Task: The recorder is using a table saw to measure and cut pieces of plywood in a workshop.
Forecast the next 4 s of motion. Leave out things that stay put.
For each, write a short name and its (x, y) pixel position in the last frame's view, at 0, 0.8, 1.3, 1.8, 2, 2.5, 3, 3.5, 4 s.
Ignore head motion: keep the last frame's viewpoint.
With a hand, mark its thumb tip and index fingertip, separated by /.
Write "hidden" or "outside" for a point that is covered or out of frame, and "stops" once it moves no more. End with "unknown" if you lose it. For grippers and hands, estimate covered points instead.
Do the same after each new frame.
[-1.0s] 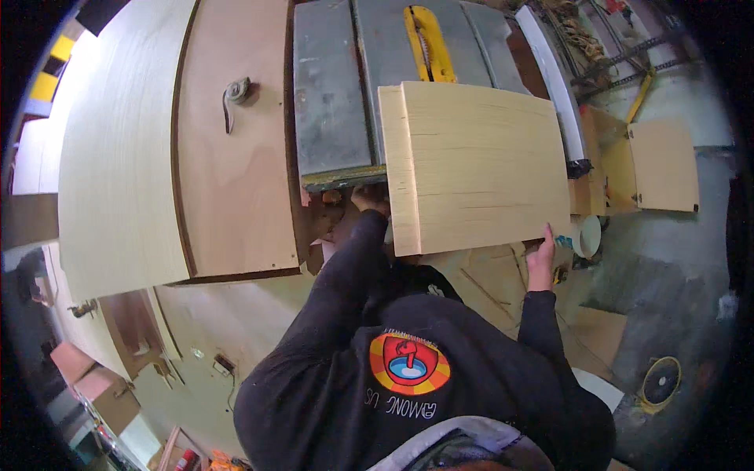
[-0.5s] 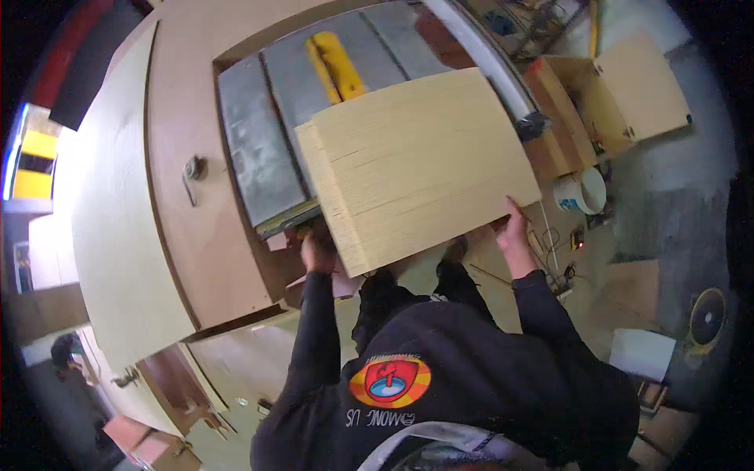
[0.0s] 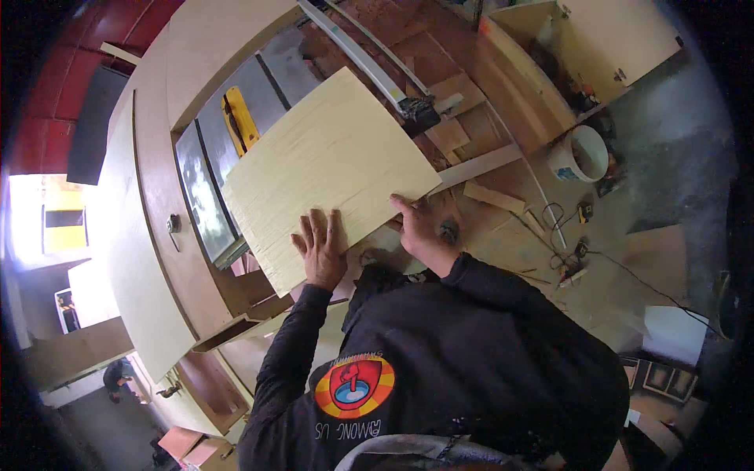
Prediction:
stack of light plywood panels: (328, 171) (333, 163) (327, 159) (330, 162) (335, 156) (322, 158) (318, 156) (314, 148) (310, 139)
left hand: (341, 249)/(333, 211) (339, 242)/(336, 201) (348, 241)/(353, 187) (346, 237)/(352, 181) (345, 232)/(350, 178) (347, 228)/(353, 173) (348, 230)/(353, 179) (339, 220)/(344, 169) (335, 210)/(339, 158)
right hand: (394, 200)/(405, 188) (400, 197)/(402, 188) (403, 197)/(402, 188) (397, 200)/(400, 187) (394, 203)/(390, 192) (380, 233)/(382, 217) (392, 205)/(346, 166) (389, 189)/(344, 154) (386, 177)/(339, 145)

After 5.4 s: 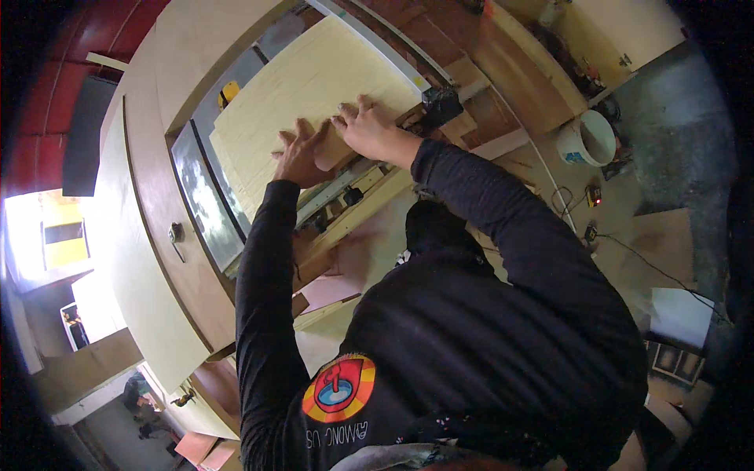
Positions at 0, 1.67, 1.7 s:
stack of light plywood panels: (311, 104) (279, 62) (274, 63)
left hand: (332, 174)/(328, 122) (306, 115)/(300, 74) (304, 112)/(297, 73)
right hand: (351, 131)/(339, 116) (323, 80)/(306, 69) (318, 79)/(303, 68)

